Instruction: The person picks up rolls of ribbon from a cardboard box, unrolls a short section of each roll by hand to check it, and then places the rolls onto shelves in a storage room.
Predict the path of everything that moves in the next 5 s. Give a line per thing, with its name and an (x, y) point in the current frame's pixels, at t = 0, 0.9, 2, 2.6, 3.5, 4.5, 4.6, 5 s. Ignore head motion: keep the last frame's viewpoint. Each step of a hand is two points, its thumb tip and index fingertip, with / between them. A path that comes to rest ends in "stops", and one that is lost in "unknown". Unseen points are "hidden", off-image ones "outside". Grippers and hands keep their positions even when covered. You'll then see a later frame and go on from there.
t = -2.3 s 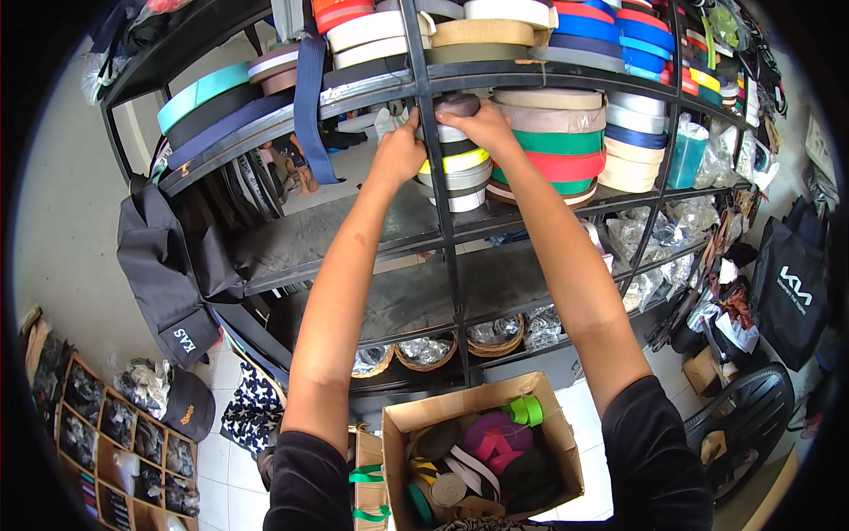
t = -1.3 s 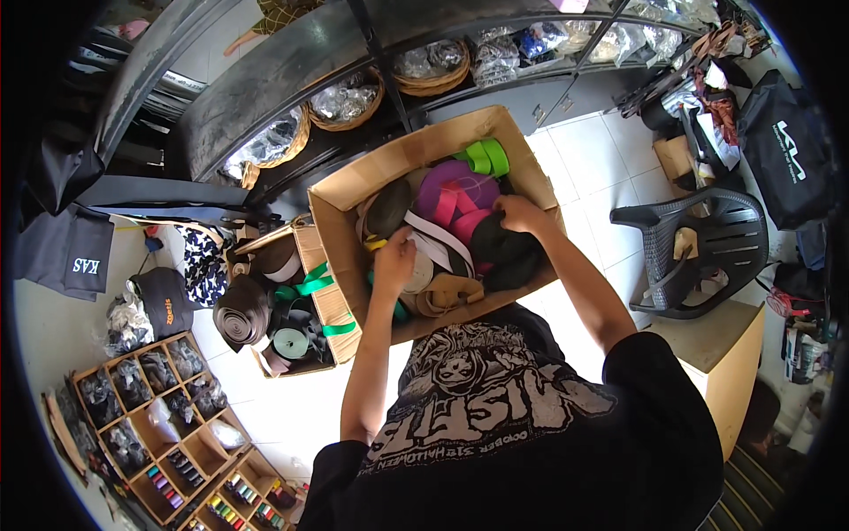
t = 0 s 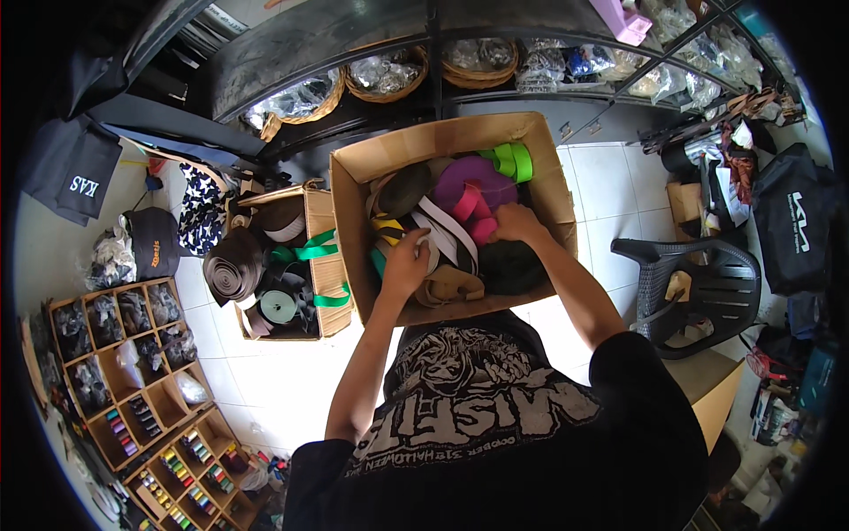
pink ribbon roll: (478, 216) (533, 151) (228, 193) (239, 335) (245, 349) (228, 40) (231, 35) (201, 80)
left hand: (426, 244)/(427, 231) (446, 151)/(424, 91) (144, 270)/(126, 233) (196, 384)/(148, 300) (225, 443)/(168, 373) (135, 384)/(103, 265) (129, 362)/(104, 251) (141, 341)/(103, 242)
right hand: (492, 242)/(499, 224) (602, 119)/(593, 26) unknown

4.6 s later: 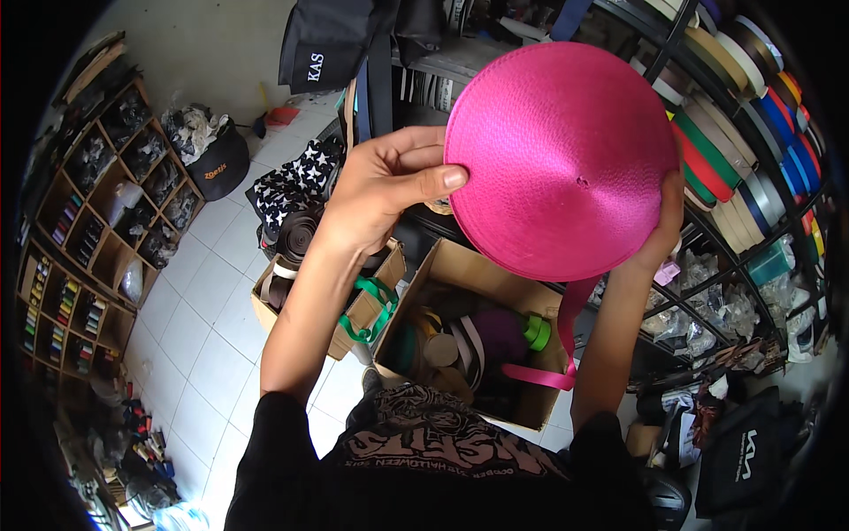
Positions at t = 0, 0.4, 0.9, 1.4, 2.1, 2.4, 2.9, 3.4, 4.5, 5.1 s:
pink ribbon roll: (562, 162) (545, 159) (549, 70) (558, 97) (513, 253) (502, 174) (500, 245) (510, 247) (501, 144) (466, 185)
left hand: (460, 177)/(461, 140) (480, 185)/(476, 142) (451, 114)/(457, 84) (449, 163)/(461, 120) (549, 218)/(532, 188) (423, 74)/(431, 71) (450, 179)/(451, 161) (501, 189)/(486, 174) (378, 10)/(400, 10) (408, 117)/(403, 103)
right hand: (674, 169)/(663, 133) (662, 160)/(648, 123) (609, 150)/(662, 139) (627, 170)/(660, 155) (558, 249)/(556, 171) (607, 208)/(605, 148) (562, 237)/(587, 189) (548, 226)/(560, 176) unknown

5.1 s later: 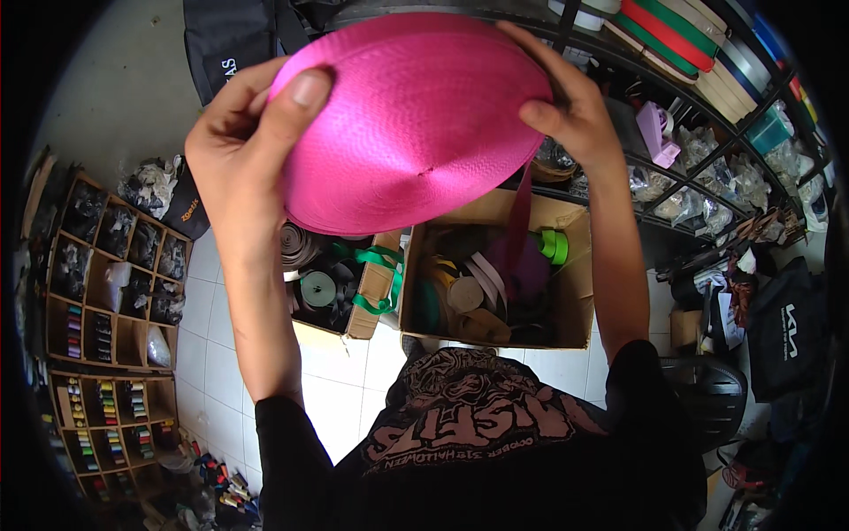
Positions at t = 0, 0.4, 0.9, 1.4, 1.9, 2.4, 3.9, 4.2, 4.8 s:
pink ribbon roll: (414, 126) (385, 67) (409, 57) (391, 103) (370, 43) (416, 153) (303, 128) (343, 72) (396, 58)
left hand: (309, 80)/(305, 68) (281, 118)/(287, 98) (296, 102)/(311, 85) (270, 54)/(283, 55) (221, 110)/(255, 74) (329, 101)/(347, 102) (200, 87)/(213, 55) (207, 46)/(232, 25) (266, 118)/(283, 74)
right hand: (505, 116)/(487, 41) (490, 43)/outside (477, 59)/outside (445, 92)/outside (499, 18)/outside (452, 99)/(431, 39) (492, 122)/(480, 62) (546, 81)/(518, 43) (580, 36)/(557, 4)

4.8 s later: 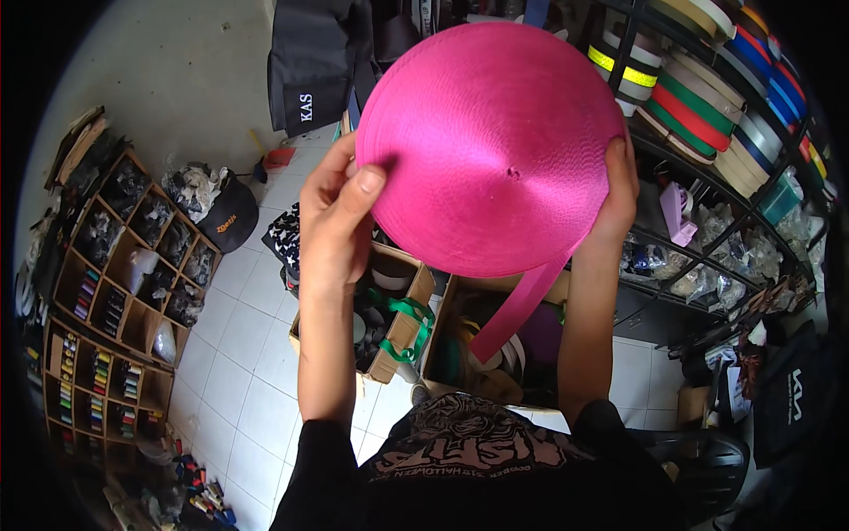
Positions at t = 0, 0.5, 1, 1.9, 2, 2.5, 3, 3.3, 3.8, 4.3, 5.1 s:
pink ribbon roll: (491, 150) (450, 102) (473, 158) outside outside outside stops
purple ribbon roll: (540, 332) (540, 332) (540, 332) (540, 332) (540, 332) (540, 332) (540, 332) (540, 332) (540, 332) (540, 332) (580, 275)
left hand: (383, 168)/(387, 131) (322, 137)/(350, 109) (367, 119)/(387, 114) outside outside outside outside outside (375, 17)/(382, 4) (462, 285)/(466, 282) (470, 349)/(471, 343)
right hand: (616, 138)/(601, 104) (525, 145)/(584, 116) (540, 150)/(567, 96) outside unknown

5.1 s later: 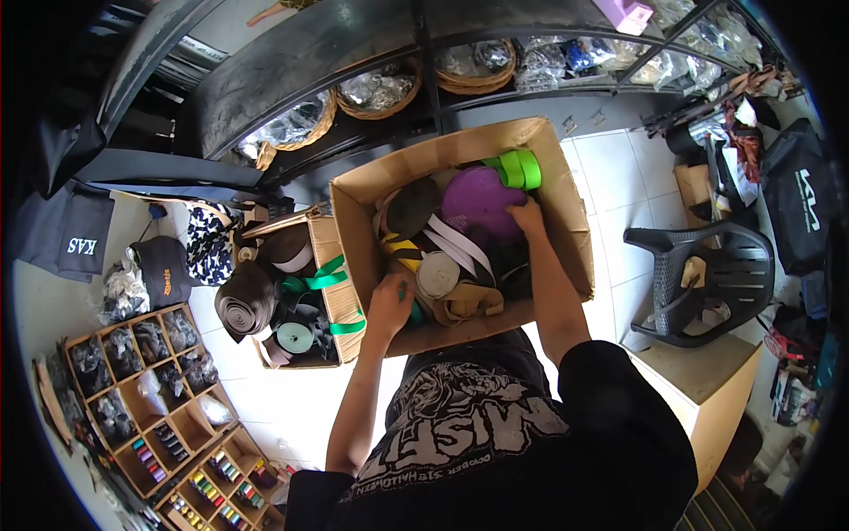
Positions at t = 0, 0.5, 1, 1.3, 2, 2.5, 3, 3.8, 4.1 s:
purple ribbon roll: (482, 203) (475, 214) (506, 230) (545, 215) (111, 34) hidden hidden hidden hidden
left hand: (412, 285)/(410, 275) (413, 277)/(412, 268) (491, 247)/(498, 196) (516, 230)/(522, 162) unknown
right hand: (511, 205)/(525, 193) (497, 226)/(513, 202) (527, 243)/(528, 209) (582, 235)/(581, 176) (543, 147)/(527, 52) (231, 224)/(209, 70) unknown

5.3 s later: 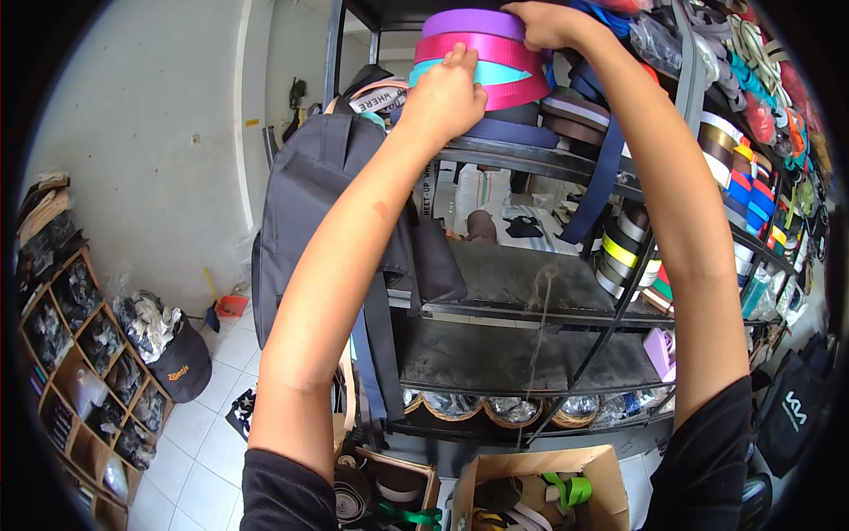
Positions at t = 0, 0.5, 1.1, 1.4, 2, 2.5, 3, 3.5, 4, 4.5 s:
tangled beige string: (543, 292) (541, 341) (563, 503) (568, 526) outside outside outside (674, 524) outside hidden
left hand: (477, 83)/(471, 50) (532, 213)/(527, 192) (525, 359)/(524, 346) (504, 478)/(504, 474) (486, 499)/(476, 497) (479, 496)/(469, 493) (474, 494)/(465, 496) (474, 491)/(468, 498) (468, 488)/(463, 496) (493, 521)/(487, 516)
right hand: (530, 41)/(507, 17) (554, 248)/(563, 237) (574, 527)/(579, 524) (605, 524)/(598, 517) (603, 529)/(608, 510) outside (739, 489)/(734, 490) (701, 509)/(704, 499) (675, 527)/(677, 518) (510, 487)/(512, 494)

